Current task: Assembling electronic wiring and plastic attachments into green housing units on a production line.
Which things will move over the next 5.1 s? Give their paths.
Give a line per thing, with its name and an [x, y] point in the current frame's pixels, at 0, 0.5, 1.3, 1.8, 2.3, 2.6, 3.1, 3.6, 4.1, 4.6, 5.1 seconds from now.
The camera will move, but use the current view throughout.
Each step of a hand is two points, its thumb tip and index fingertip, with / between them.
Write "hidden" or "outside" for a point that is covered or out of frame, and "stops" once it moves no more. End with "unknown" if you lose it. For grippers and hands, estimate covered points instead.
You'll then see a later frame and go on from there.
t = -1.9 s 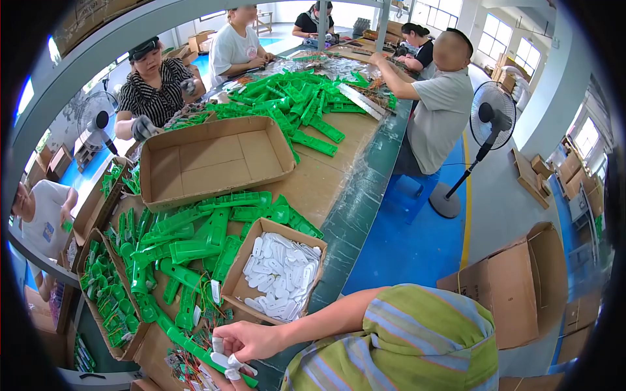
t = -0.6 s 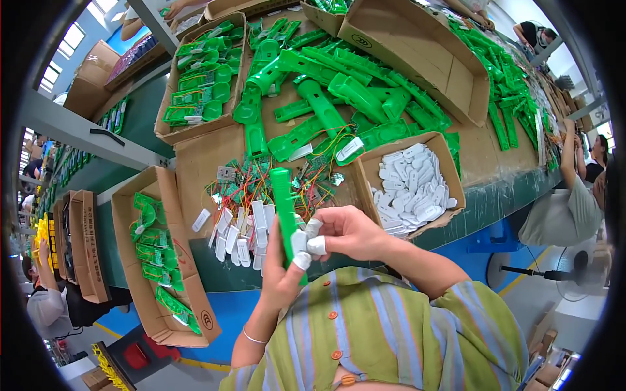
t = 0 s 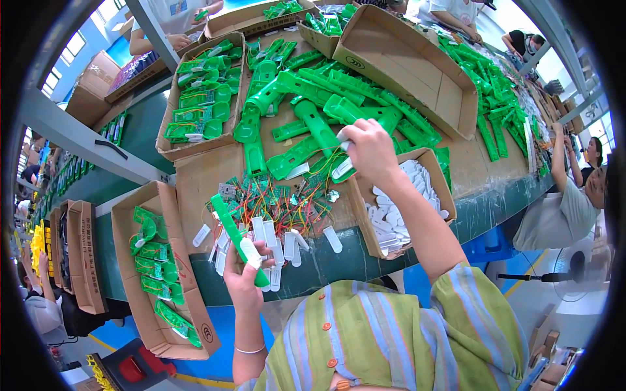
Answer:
green plastic housing: [237, 238] [236, 235] [253, 195] [244, 204] [234, 208] [235, 203] [262, 202] [271, 202] [275, 198] [283, 197] [295, 201]
white plastic cover piece: [249, 250] [247, 248] [257, 211] [247, 218] [237, 225] [231, 229] [280, 239] [264, 233] [268, 230] [281, 234] [285, 240]
circuit board with wires and white module: [335, 170] [341, 162] [344, 162] [345, 191] [324, 202] [396, 165] [335, 217] [294, 238] [300, 240] [303, 243] [320, 243]
left hand: [256, 259]/[245, 236] [253, 257]/[242, 231] [254, 225]/[277, 190] [243, 250]/[261, 196] [244, 226]/[253, 192] [231, 242]/[255, 195] [300, 249]/[293, 204] [264, 237]/[276, 201] [268, 239]/[281, 211] [278, 243]/[287, 217] [310, 246]/[305, 221]
right hand: [351, 143]/[345, 138] [301, 169]/[300, 162] [362, 164]/[367, 137] [318, 209]/[317, 203] [302, 229]/[300, 219] [380, 172]/[384, 153] [339, 214]/[334, 202] [309, 236]/[305, 220] [310, 238]/[296, 226] [317, 254]/[308, 237] [334, 240]/[333, 215]

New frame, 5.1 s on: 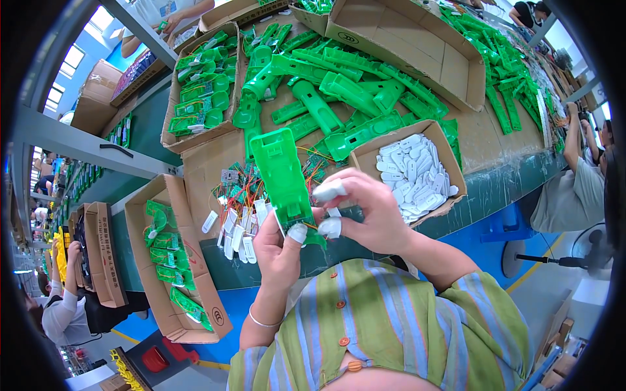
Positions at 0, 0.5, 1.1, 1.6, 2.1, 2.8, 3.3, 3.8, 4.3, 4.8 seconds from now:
green plastic housing: [286, 184] [282, 191] [231, 193] [249, 173] [262, 187] [262, 195] [307, 210] [301, 232] [210, 209] hidden
green plastic housing: [316, 106] [316, 106] [316, 106] [316, 106] [316, 106] [316, 106] [316, 106] [316, 106] [316, 106] [299, 159]
white plastic cover piece: [279, 224] [281, 236] hidden hidden [261, 224] [278, 237] [305, 246] [286, 259] hidden hidden
circuit board with wires and white module: [307, 225] [307, 236] [281, 227] [286, 198] [303, 199] [302, 243] [308, 204] [302, 233] [210, 206] hidden
left hand: [303, 228]/[298, 203] [302, 239]/[298, 215] [256, 236]/[259, 205] [254, 213]/[237, 182] [292, 226]/[281, 199] [311, 232]/[284, 208] [316, 246]/[299, 209] [310, 274]/[301, 221] [227, 223]/[211, 202] [259, 198]/[213, 172]
right hand: [327, 221]/[324, 195] [317, 232]/[319, 216] [301, 239]/[281, 196] [321, 226]/[312, 221] [345, 153]/[338, 143] [304, 238]/[308, 217] [322, 194]/[304, 170] [317, 188]/[305, 171] [329, 131]/[325, 100] [352, 150]/[327, 147]

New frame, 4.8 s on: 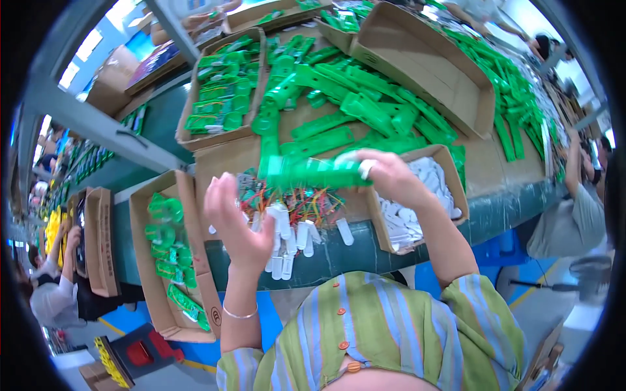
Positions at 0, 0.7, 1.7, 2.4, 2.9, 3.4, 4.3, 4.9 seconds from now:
green plastic housing: [315, 173] [308, 197] [287, 219] [263, 211] [237, 209] [230, 214] [265, 204] [265, 203]
white plastic cover piece: hidden hidden [302, 243] [275, 225] [263, 242] [243, 234] [267, 239] [267, 238]
circuit board with wires and white module: hidden hidden hidden [326, 181] [310, 215] [290, 219] [284, 244] [282, 245]
left hand: [274, 207]/[233, 177] [323, 233]/[300, 204] [310, 247]/[279, 217] [280, 232]/[271, 214] [267, 244]/[263, 205] [244, 241]/[258, 211] [265, 247]/[271, 208] [266, 248]/[278, 219]
right hand: [365, 169]/[341, 163] [410, 183]/[411, 179] [317, 231]/[314, 228] [335, 171]/[327, 169] [327, 214]/[321, 202] [324, 223]/[307, 206] [298, 235]/[291, 225] [305, 252]/[294, 237]

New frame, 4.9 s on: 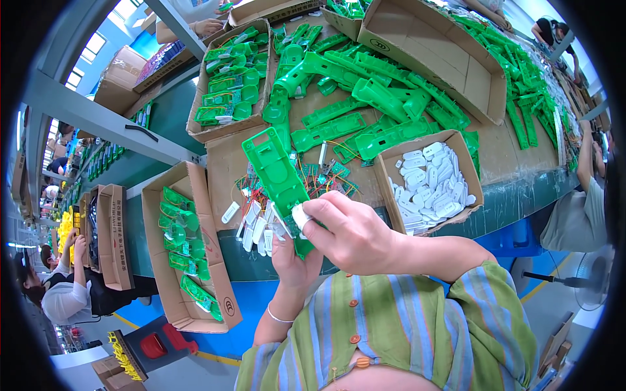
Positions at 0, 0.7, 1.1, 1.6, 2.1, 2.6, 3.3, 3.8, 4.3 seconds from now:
green plastic housing: [280, 186] [303, 182] [303, 177] [305, 184] [266, 168] [285, 183] [327, 203] [312, 227] [186, 221]
white plastic cover piece: [282, 222] [300, 213] [299, 219] [297, 226] [267, 213] [294, 230] [321, 240] [296, 253] hidden
circuit board with wires and white module: [296, 228] [315, 225] [322, 223] [326, 233] [313, 206] [325, 244] [328, 197] [315, 225] [186, 219]
left hand: [281, 232]/[293, 202] [295, 218]/[304, 198] [319, 220]/[315, 197] [318, 229]/[317, 205] [287, 219]/[276, 192] [325, 233]/[306, 201] [326, 245]/[316, 205] [322, 275]/[316, 224] [196, 234]/[184, 221]
right hand: [320, 235]/[310, 220] [335, 229]/[329, 214] [342, 218]/[336, 199] [337, 232]/[336, 200] [368, 188]/[362, 183] [325, 238]/[330, 214] [352, 180]/[334, 149] [337, 198]/[326, 177] [396, 122]/[401, 95]

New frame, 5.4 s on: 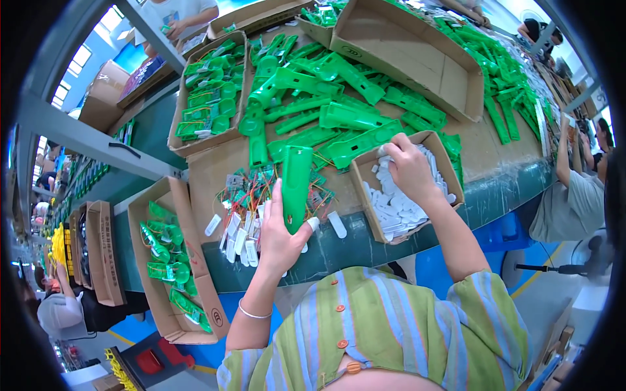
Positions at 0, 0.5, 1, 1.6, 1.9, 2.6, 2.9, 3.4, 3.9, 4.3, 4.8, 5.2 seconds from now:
green plastic housing: [295, 188] [284, 194] [284, 213] [280, 221] [266, 221] [235, 223] [246, 213] [242, 212] [266, 211] [252, 211] [257, 209] [262, 208]
white plastic cover piece: hidden hidden [350, 176] [298, 238] [279, 233] [244, 239] [242, 234] [247, 237] [256, 235] [250, 238] [252, 239] [257, 238]
circuit board with wires and white module: hidden [311, 162] [311, 162] [311, 162] [311, 162] [307, 189] [290, 218] [289, 226] [280, 243] [280, 243] [266, 244] [269, 243]
left hand: [310, 224]/[283, 186] [295, 225]/[263, 193] [295, 236]/[283, 211] [307, 248]/[271, 214] [282, 240]/[265, 212] [244, 242]/[245, 209] [237, 239]/[257, 206] [241, 244]/[254, 215] [250, 238]/[267, 216] [244, 242]/[261, 214] [248, 241]/[263, 218] [253, 243]/[265, 218]
right hand: [397, 164]/[388, 153] [399, 166]/[390, 155] [354, 179]/[346, 169] [299, 237]/[300, 231] [333, 150]/[325, 144] [314, 187]/[304, 171] [304, 224]/[297, 205] [310, 226]/[303, 222] [295, 246]/[291, 242] [303, 243]/[296, 230] [289, 252]/[282, 242] [292, 258]/[287, 246]

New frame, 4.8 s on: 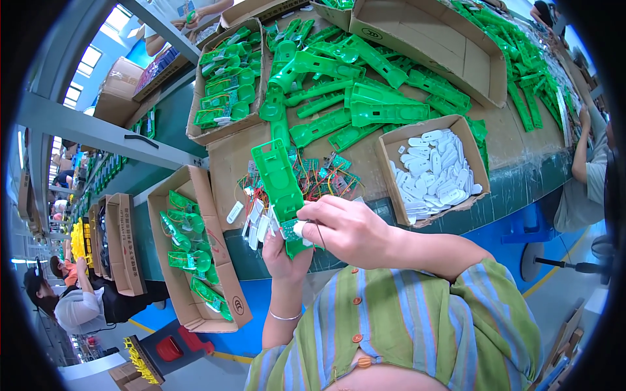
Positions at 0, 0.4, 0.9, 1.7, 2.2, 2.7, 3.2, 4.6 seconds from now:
circuit board with wires and white module: [291, 230] [295, 229] [300, 230] [303, 230] [304, 233] [308, 235] [314, 230] [317, 203]
left hand: [272, 227]/[288, 203] [277, 228]/[290, 202] [283, 232]/[293, 204] [290, 233]/[282, 208] [282, 230]/[270, 204] [298, 236]/[288, 208] [289, 224]/[291, 199] [309, 229]/[297, 202]
right hand: [316, 238]/[308, 227] [319, 244]/[314, 231] [322, 243]/[324, 232] [365, 192]/[364, 170] [336, 250]/[331, 244] [318, 229]/[316, 205] [328, 231]/[307, 198] [354, 168]/[353, 163]

